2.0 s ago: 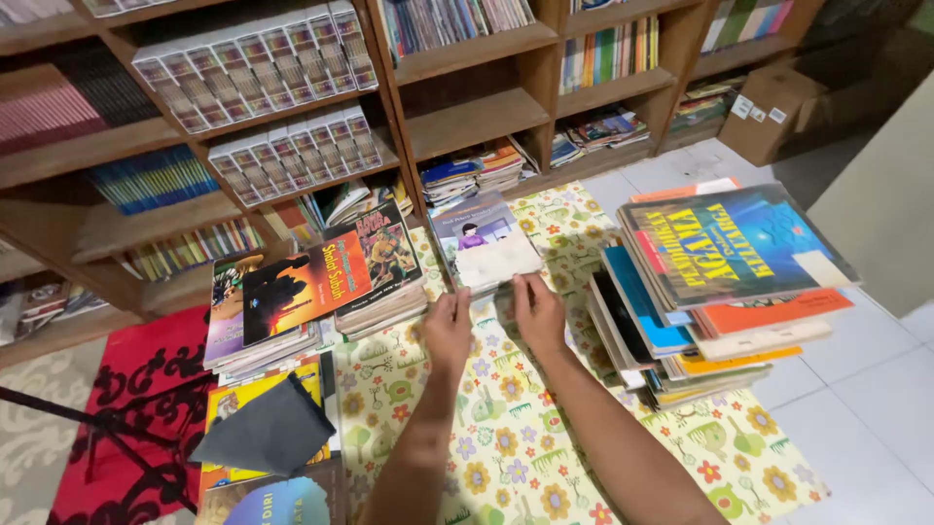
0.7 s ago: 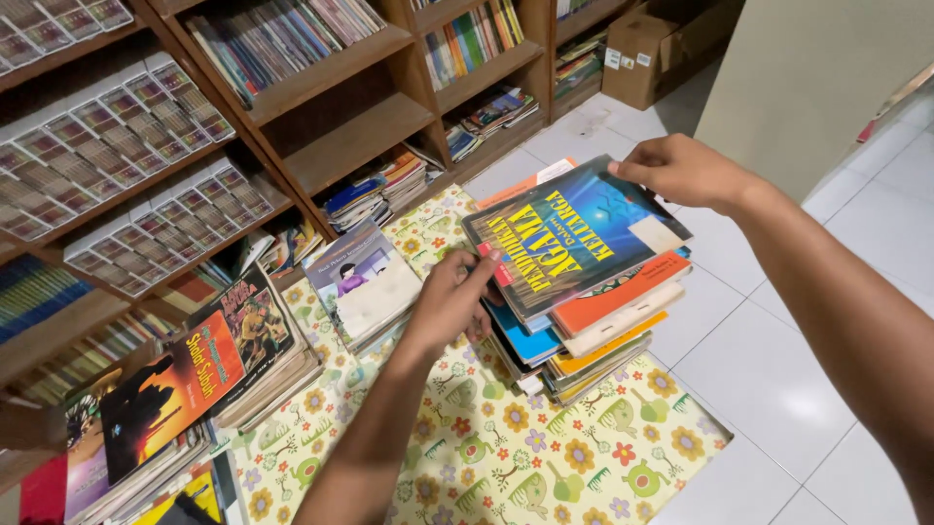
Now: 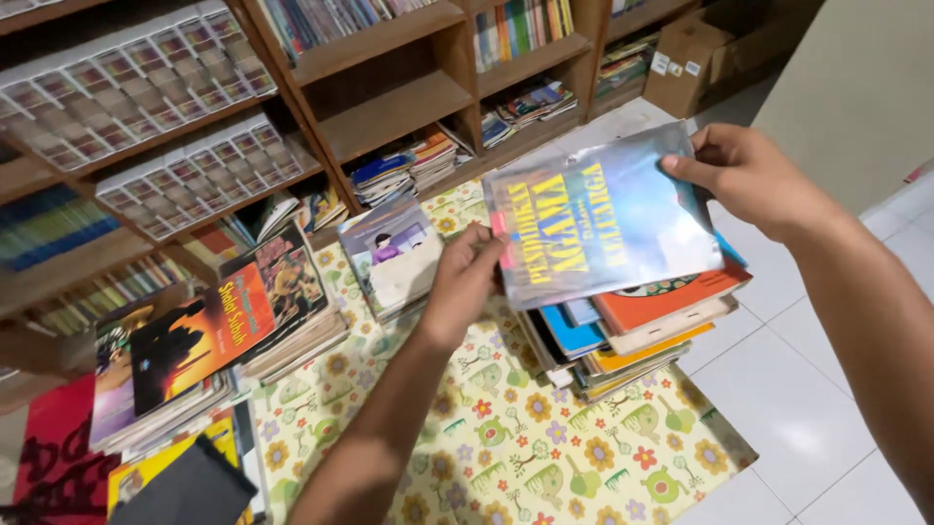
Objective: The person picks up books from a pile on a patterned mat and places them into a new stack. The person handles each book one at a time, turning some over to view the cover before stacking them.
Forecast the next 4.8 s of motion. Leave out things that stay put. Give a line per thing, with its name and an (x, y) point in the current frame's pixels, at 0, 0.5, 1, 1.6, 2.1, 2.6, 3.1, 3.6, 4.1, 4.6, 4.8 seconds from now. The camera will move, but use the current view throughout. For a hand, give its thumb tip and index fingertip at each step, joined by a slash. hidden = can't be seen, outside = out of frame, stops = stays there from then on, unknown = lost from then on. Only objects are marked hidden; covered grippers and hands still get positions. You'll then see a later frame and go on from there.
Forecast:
dark blue book with yellow title (Pendidikan Agama Dalam Keluarga): (601, 216) (408, 271) (374, 381) (397, 416) (398, 414) (405, 420) (400, 425) (396, 424) (396, 423) (416, 431) (416, 431)
left hand: (503, 243)/(511, 246) (298, 241)/(312, 238) (301, 349)/(302, 348) (319, 392)/(320, 383) (308, 392)/(307, 388) (312, 408)/(299, 408) (322, 414)/(316, 399) (321, 421)/(323, 396) (320, 421)/(322, 396) (355, 407)/(362, 398) (414, 376)/(420, 367)
right hand: (671, 164)/(675, 169) (470, 288)/(489, 263) (361, 352)/(382, 347) (339, 372)/(369, 374) (361, 356)/(388, 351) (361, 353)/(375, 348) (354, 353)/(376, 356) (373, 351)/(385, 349) (373, 356)/(384, 353) (563, 453)/(555, 459) (731, 372)/(724, 391)

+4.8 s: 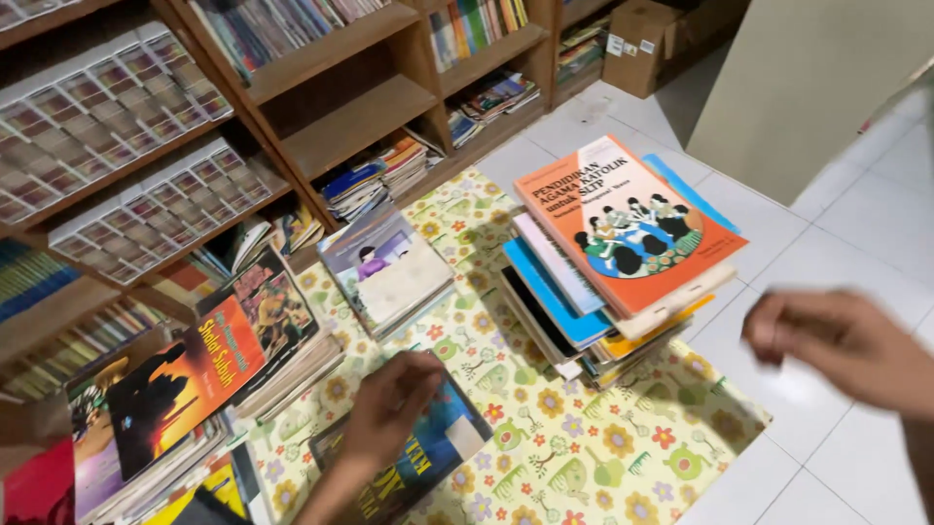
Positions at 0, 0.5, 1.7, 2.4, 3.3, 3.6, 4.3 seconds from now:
dark blue book with yellow title (Pendidikan Agama Dalam Keluarga): (438, 435) (438, 435) (438, 435) (438, 435) (431, 456) (439, 458) (302, 502)
orange book (Pendidikan Agama Katolik): (628, 226) (620, 226) (525, 259) (371, 357) (382, 367) (372, 375) (381, 401)
left hand: (436, 384)/(441, 374) (564, 251)/(551, 233) (479, 270)/(471, 252) (325, 355)/(332, 347) (375, 432)/(334, 410) (368, 438)/(340, 410) (239, 519)/(229, 490)
right hand: (767, 334)/(761, 354) (685, 176)/(691, 178) (578, 251)/(579, 234) (390, 332)/(403, 323) (402, 341)/(407, 335) (398, 347)/(399, 340) (412, 356)/(414, 353)

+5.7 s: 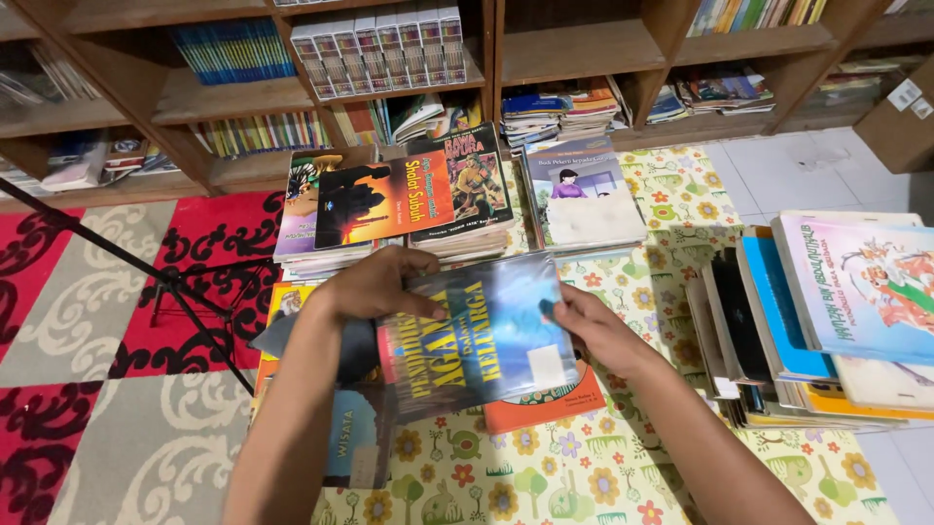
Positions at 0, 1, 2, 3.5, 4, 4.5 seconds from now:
dark blue book with yellow title (Pendidikan Agama Dalam Keluarga): (474, 335) (525, 338) (507, 329) (496, 334) (470, 352) (470, 352)
left hand: (437, 316)/(437, 294) (467, 325)/(443, 326) (441, 304)/(433, 290) (437, 308)/(430, 292) (442, 306)/(445, 295) (630, 290)/(612, 316)
right hand: (561, 301)/(537, 296) (571, 313)/(588, 327) (574, 291)/(574, 306) (575, 295)/(571, 301) (608, 327)/(598, 319) (928, 490)/(903, 516)

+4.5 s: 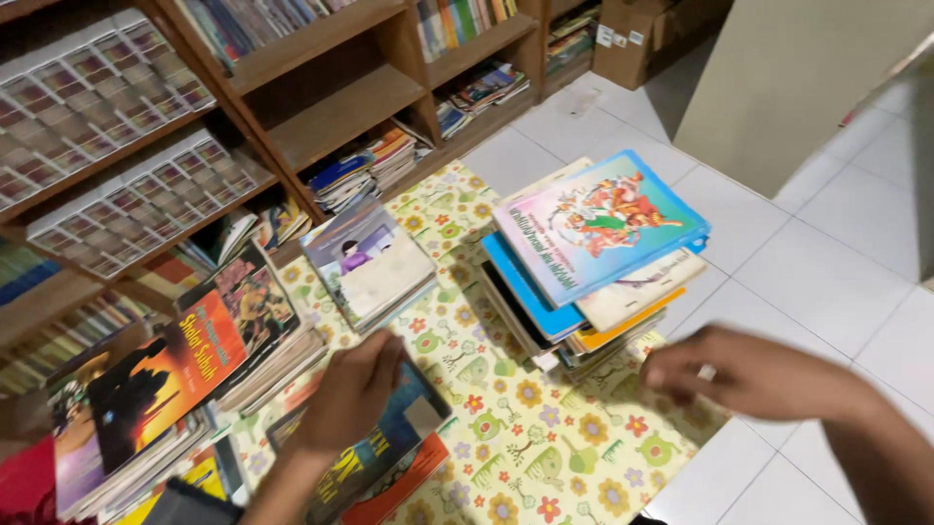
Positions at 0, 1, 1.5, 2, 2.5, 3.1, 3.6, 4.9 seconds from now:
pink and light blue book with warriors illustration: (601, 225) (597, 231) (532, 211) (357, 354) (347, 391) (364, 405) (364, 417) (367, 428)
left hand: (397, 347)/(398, 375) (544, 262)/(528, 274) (456, 245)/(451, 242) (246, 391)/(261, 344) (220, 388)/(254, 366) (282, 403)/(268, 407) (279, 412)/(273, 396) (279, 421)/(275, 406)
right hand: (663, 383)/(663, 411) (647, 187)/(659, 179) (601, 170)/(603, 173) (417, 329)/(410, 306) (322, 374)/(321, 364) (337, 371)/(379, 371) (348, 373)/(382, 365) (347, 375)/(367, 353)

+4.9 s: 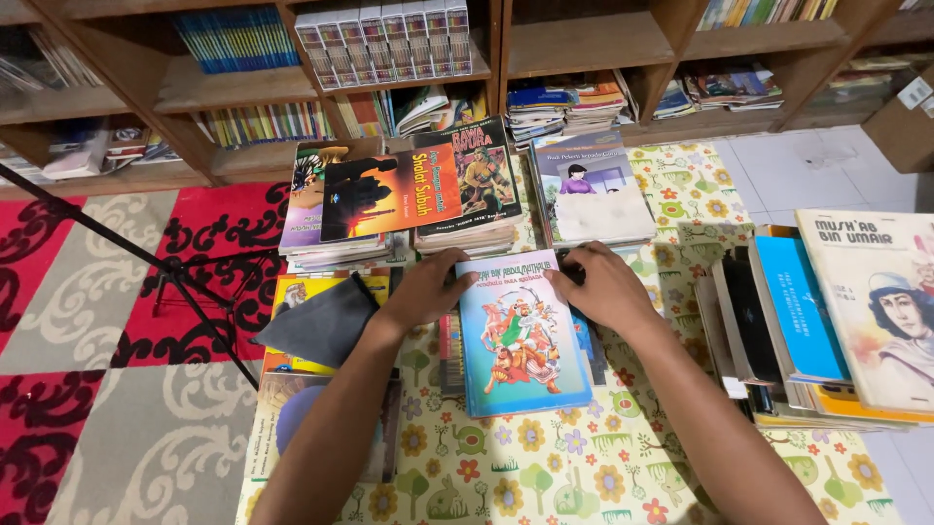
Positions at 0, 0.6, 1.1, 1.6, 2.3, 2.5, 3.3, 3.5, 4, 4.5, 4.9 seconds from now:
cream book with portrait (Mush'ab bin Umair): (879, 309) (879, 309) (879, 309) (879, 309) (879, 309) (879, 309) (879, 309) (879, 309) (870, 304) (842, 295) (747, 268)
left hand: (466, 281)/(464, 267) (468, 286)/(464, 274) (463, 279)/(453, 279) (461, 275)/(456, 277) (461, 276)/(455, 272) (459, 273)/(446, 265) (715, 276)/(716, 269) (778, 286)/(776, 280) (812, 299)/(793, 279) (797, 283)/(775, 268) (687, 272)/(692, 230)
right hand: (551, 277)/(567, 269) (544, 287)/(556, 277) (562, 262)/(558, 250) (554, 271)/(551, 257) (559, 273)/(556, 259) (586, 268)/(580, 256) outside outside outside (905, 307)/(921, 290) (818, 296)/(831, 262)

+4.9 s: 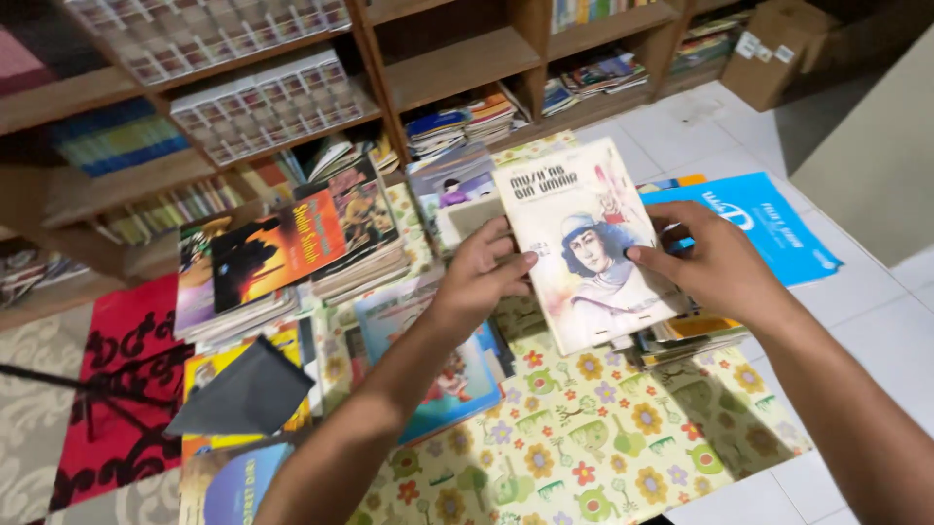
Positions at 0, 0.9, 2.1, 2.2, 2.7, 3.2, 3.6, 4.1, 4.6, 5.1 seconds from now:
cream book with portrait (Mush'ab bin Umair): (587, 245) (414, 290) (398, 307) (408, 311) (423, 343) (422, 346) (430, 338) stops
bright blue book with broken heart (Udah Putusin Aja!): (744, 230) (744, 230) (744, 230) (744, 230) (744, 230) (744, 230) (744, 230) (744, 230) (684, 254) (680, 245)
left hand: (531, 263)/(532, 224) (376, 321)/(361, 299) (322, 303)/(333, 304) (335, 309)/(345, 306) (358, 351)/(352, 364) (354, 360)/(350, 369) (327, 350)/(328, 362) (530, 316)/(527, 323) (611, 239)/(593, 246) (606, 246)/(589, 264)
right hand: (636, 256)/(644, 224) (446, 312)/(442, 285) (455, 274)/(455, 263) (459, 273)/(460, 263) (463, 301)/(466, 293) (460, 303)/(468, 295) (490, 312)/(489, 296) (695, 294)/(684, 289) (772, 224)/(797, 231) (779, 211)/(800, 211)

